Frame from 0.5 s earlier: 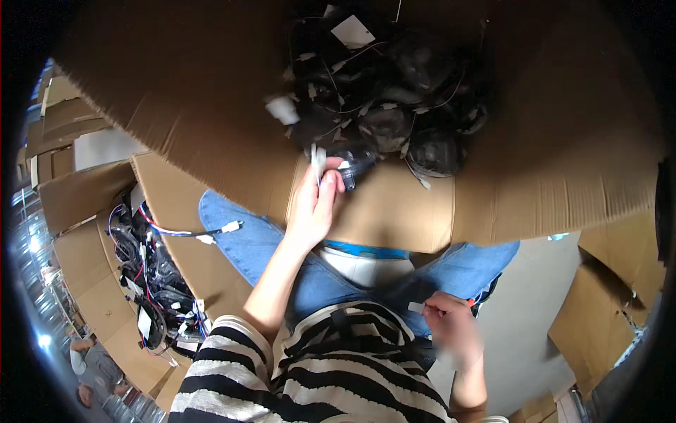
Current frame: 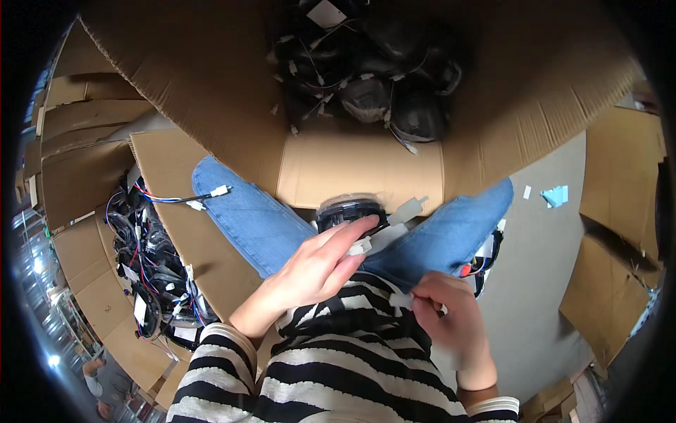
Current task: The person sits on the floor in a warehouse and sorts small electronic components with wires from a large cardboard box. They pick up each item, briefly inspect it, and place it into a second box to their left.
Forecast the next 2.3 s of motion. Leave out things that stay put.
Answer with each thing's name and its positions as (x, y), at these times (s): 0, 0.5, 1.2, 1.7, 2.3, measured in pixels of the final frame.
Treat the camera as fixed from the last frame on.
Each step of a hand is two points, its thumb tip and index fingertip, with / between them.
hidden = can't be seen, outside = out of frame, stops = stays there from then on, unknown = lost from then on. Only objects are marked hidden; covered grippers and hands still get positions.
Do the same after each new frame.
round black lamp with wires and white connectors: (351, 214) (351, 225) (343, 216) (350, 218) (328, 232)
small white sticker label: (400, 300) (405, 299) (411, 297) (401, 303) (442, 292)
left hand: (355, 256)/(370, 217) (356, 277)/(376, 254) (351, 278)/(364, 264) (356, 277)/(367, 267) (320, 309)/(324, 292)
right hand: (415, 301)/(415, 298) (395, 292)/(396, 287) (426, 299)/(426, 299) (415, 309)/(414, 310) (447, 295)/(445, 297)

